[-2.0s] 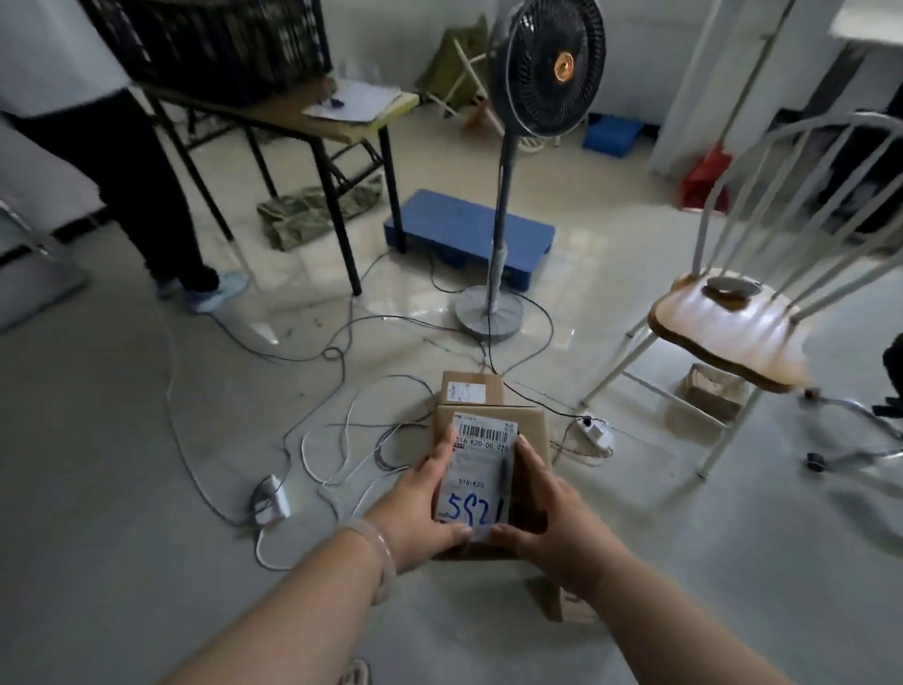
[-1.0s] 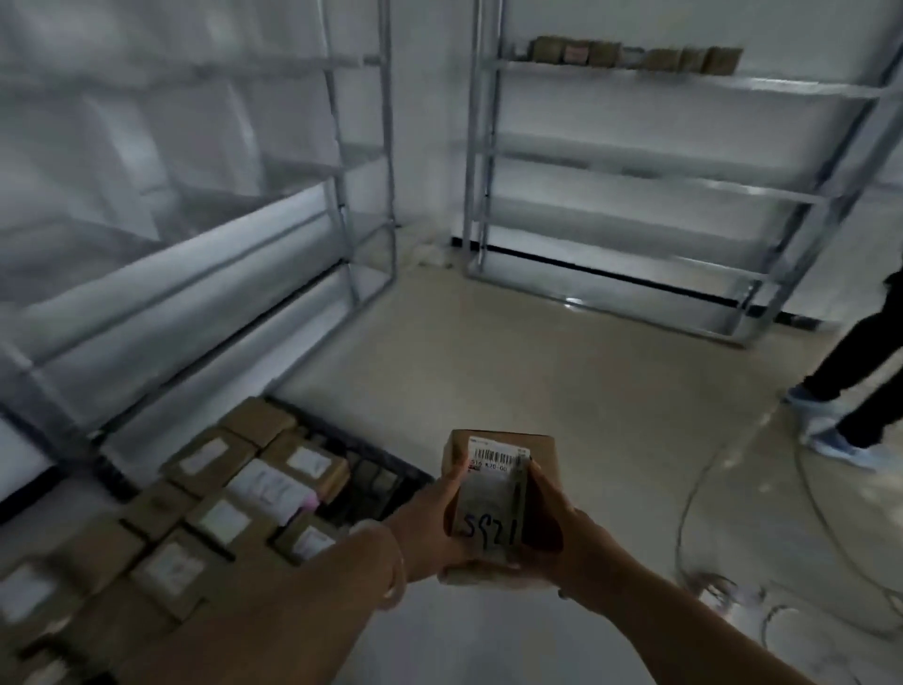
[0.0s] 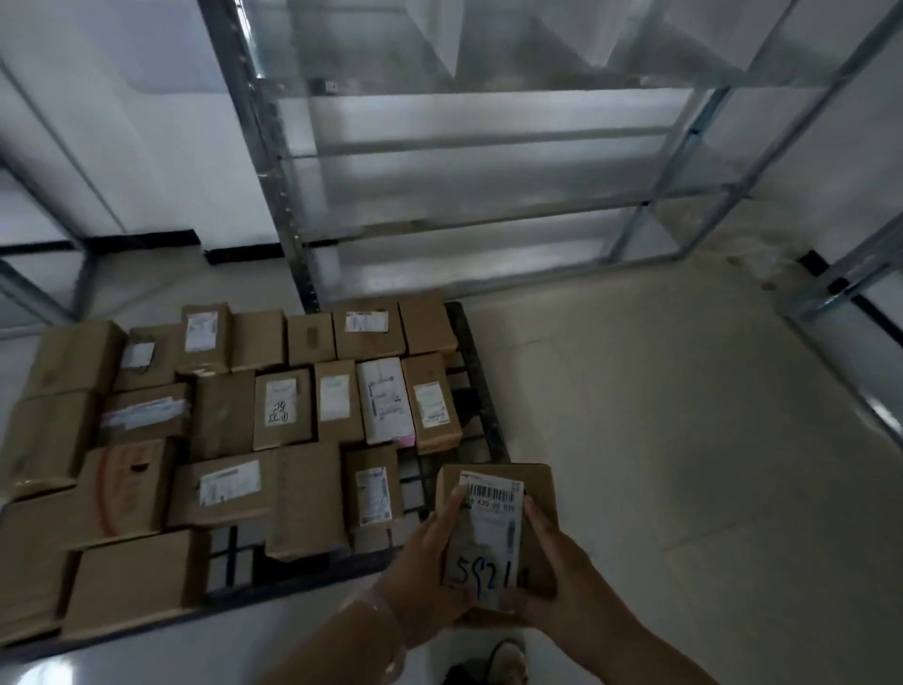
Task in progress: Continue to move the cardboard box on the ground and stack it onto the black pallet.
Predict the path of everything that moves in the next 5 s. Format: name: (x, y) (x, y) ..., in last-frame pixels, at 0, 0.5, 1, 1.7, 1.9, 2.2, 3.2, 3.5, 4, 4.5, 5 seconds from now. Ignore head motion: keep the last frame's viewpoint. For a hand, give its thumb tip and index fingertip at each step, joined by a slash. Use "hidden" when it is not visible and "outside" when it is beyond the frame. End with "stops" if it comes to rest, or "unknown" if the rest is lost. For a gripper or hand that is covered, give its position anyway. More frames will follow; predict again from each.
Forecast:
cardboard box marked 5921: (495, 540) (445, 490) (430, 478) stops
left hand: (470, 588)/(457, 483) (433, 519)/(420, 465) (430, 504)/(409, 458) (439, 469)/(429, 419) (475, 472)/(472, 416) (544, 561)/(564, 495) unknown
right hand: (492, 587)/(525, 489) (448, 522)/(460, 464) (427, 505)/(441, 459) (450, 476)/(468, 431) (474, 492)/(503, 440) (526, 592)/(589, 555) outside unknown

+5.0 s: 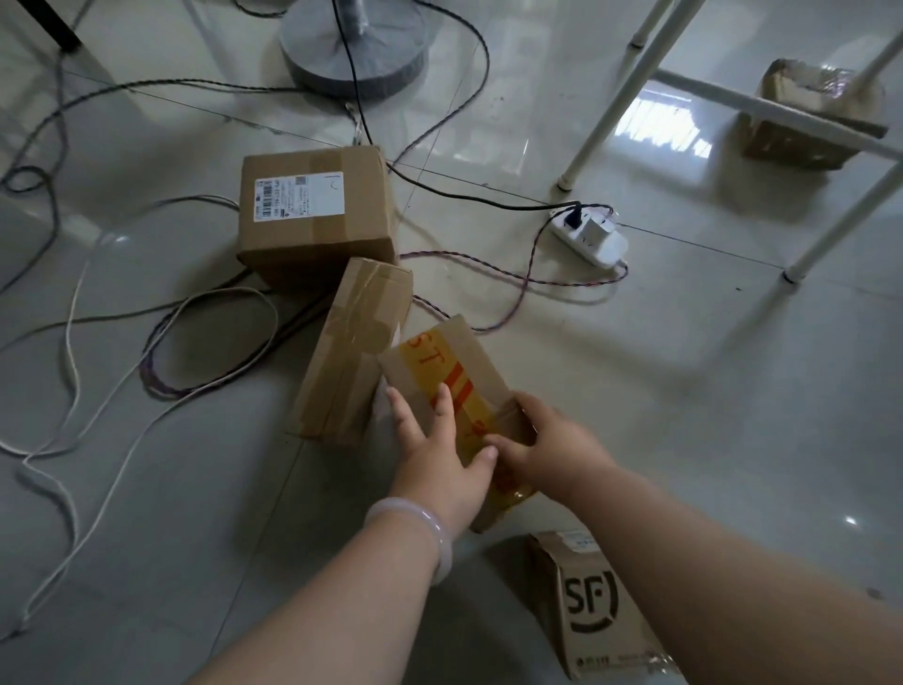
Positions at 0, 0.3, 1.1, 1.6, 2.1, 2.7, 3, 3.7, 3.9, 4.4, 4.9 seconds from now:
cardboard box with yellow and red tape: (454, 403) (459, 296) hidden hidden hidden hidden hidden hidden hidden hidden hidden
left hand: (492, 441)/(443, 373) (547, 321)/(402, 241) unknown
right hand: (480, 431)/(504, 386) (562, 327)/(529, 259) unknown

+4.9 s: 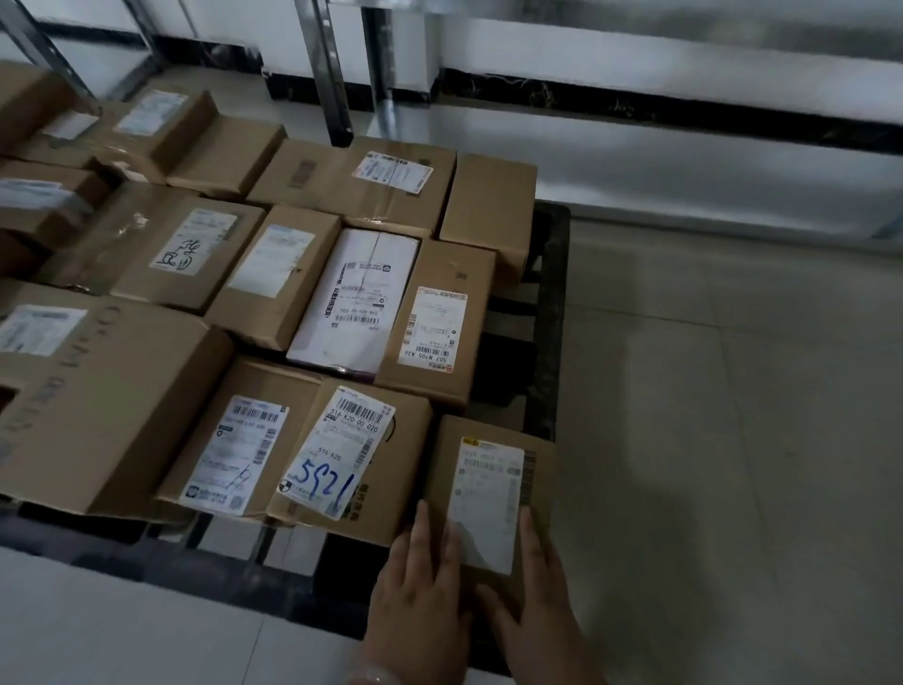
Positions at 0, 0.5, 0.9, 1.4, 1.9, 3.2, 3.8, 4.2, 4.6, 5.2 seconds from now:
cardboard box with yellow and red tape: (488, 511) (483, 497) (485, 488) (485, 479) (495, 511) stops
left hand: (481, 588)/(454, 503) (465, 608)/(449, 520) (476, 605)/(449, 515) (494, 625)/(450, 509) (338, 499)/(251, 420) unknown
right hand: (471, 575)/(551, 507) (471, 557)/(527, 486) (469, 570)/(491, 490) (466, 566)/(490, 481) (347, 552)/(365, 426) unknown

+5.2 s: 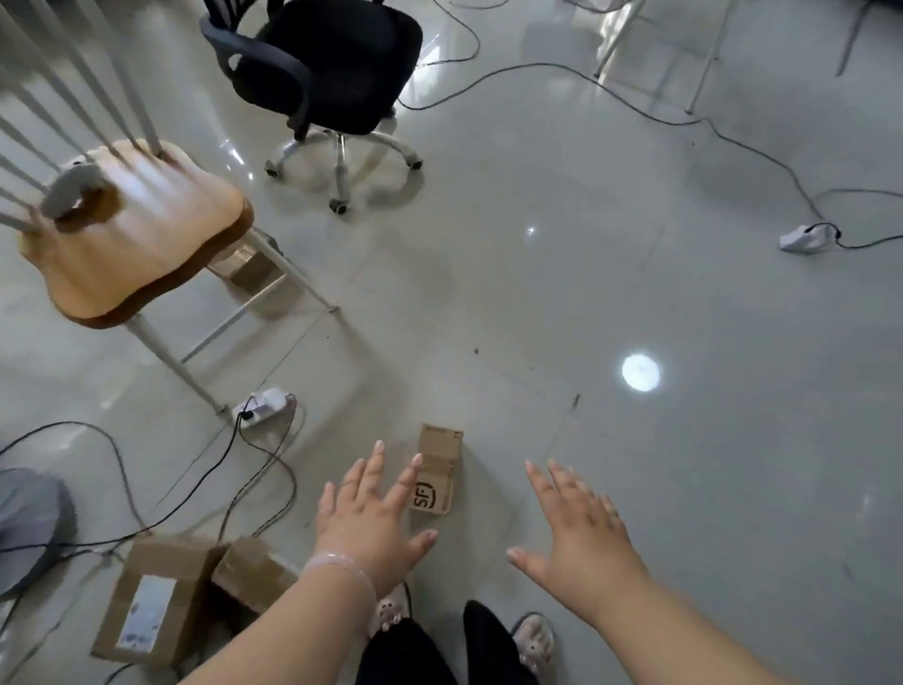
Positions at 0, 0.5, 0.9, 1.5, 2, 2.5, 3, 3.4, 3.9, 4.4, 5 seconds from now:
SF Express cardboard box: (436, 469) (436, 469) (442, 459) (665, 451) outside outside outside outside outside outside outside
left hand: (438, 521)/(416, 445) (440, 484)/(430, 442) (454, 492)/(448, 447) (660, 468)/(666, 412) outside outside outside outside outside outside outside
right hand: (508, 539)/(535, 452) (444, 478)/(468, 447) (447, 471)/(460, 461) (677, 481)/(710, 472) outside outside outside outside outside outside outside

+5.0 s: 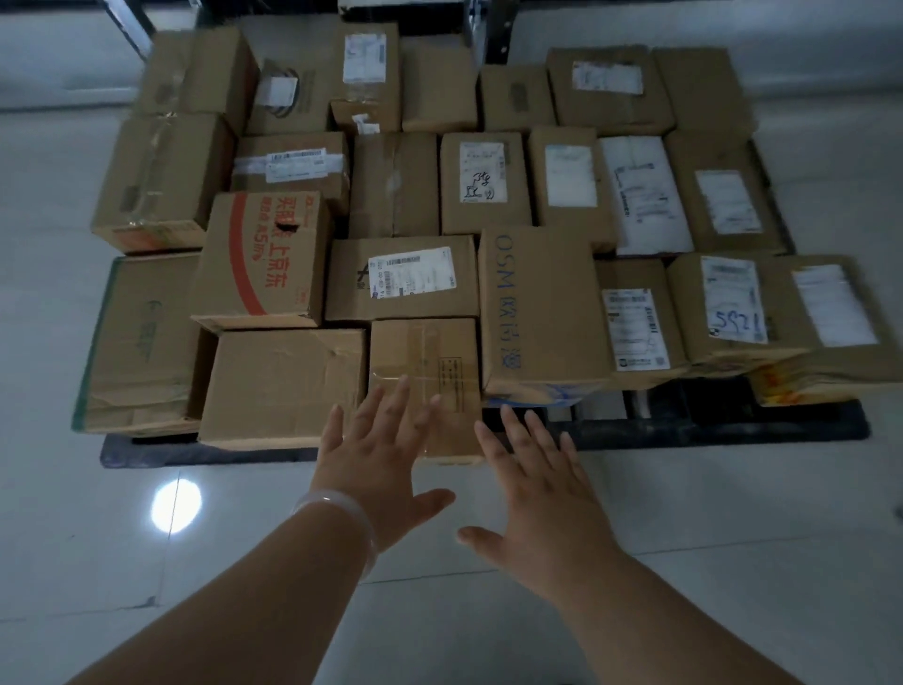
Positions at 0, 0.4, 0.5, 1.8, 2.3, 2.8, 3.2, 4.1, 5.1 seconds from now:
left hand: (453, 484)/(434, 387) (778, 636)/(843, 448) outside unknown
right hand: (455, 522)/(488, 417) outside outside unknown

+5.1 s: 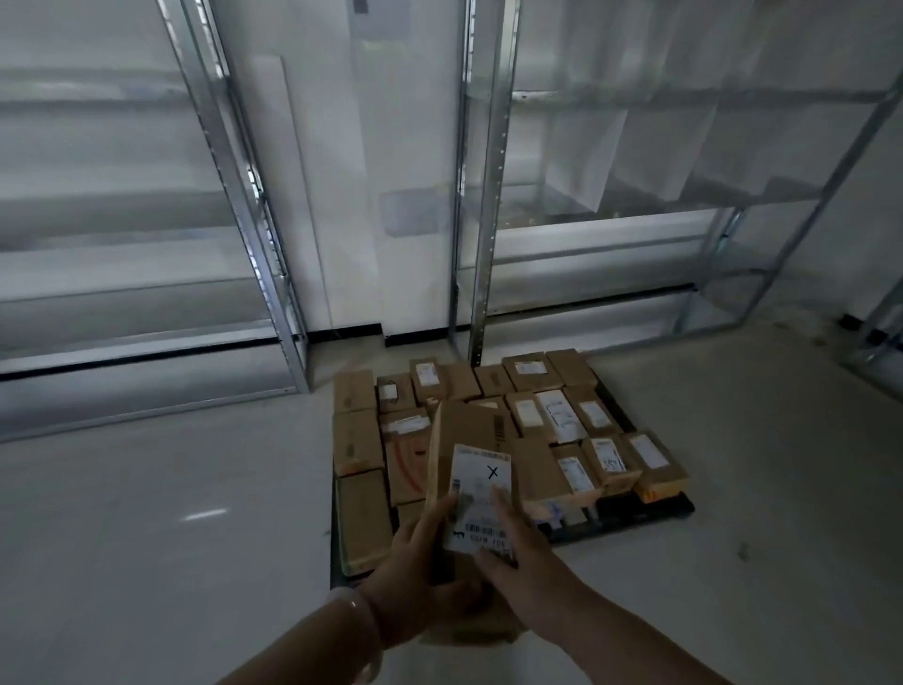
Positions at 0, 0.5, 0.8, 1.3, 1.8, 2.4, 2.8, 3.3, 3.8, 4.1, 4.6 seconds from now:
narrow cardboard box with X on label: (473, 508) (446, 397) (398, 358) (389, 337) (404, 341) (362, 365) (383, 368) (383, 377) stops
left hand: (471, 585)/(461, 491) (453, 445)/(436, 386) (403, 393)/(388, 348) (385, 363)/(381, 330) (408, 362)/(396, 344) (362, 386)/(353, 361) (385, 384)/(375, 363) (385, 397)/(375, 373) (398, 385)/(392, 364) (423, 362)/(415, 332) (456, 356)/(461, 318)
right hand: (472, 545)/(490, 477) (450, 420)/(455, 376) (402, 371)/(411, 342) (388, 352)/(404, 330) (407, 354)/(412, 333) (363, 378)/(370, 360) (386, 378)/(391, 363) (388, 390)/(391, 373) (403, 386)/(411, 366) (422, 369)/(427, 343) (428, 351)/(462, 337)

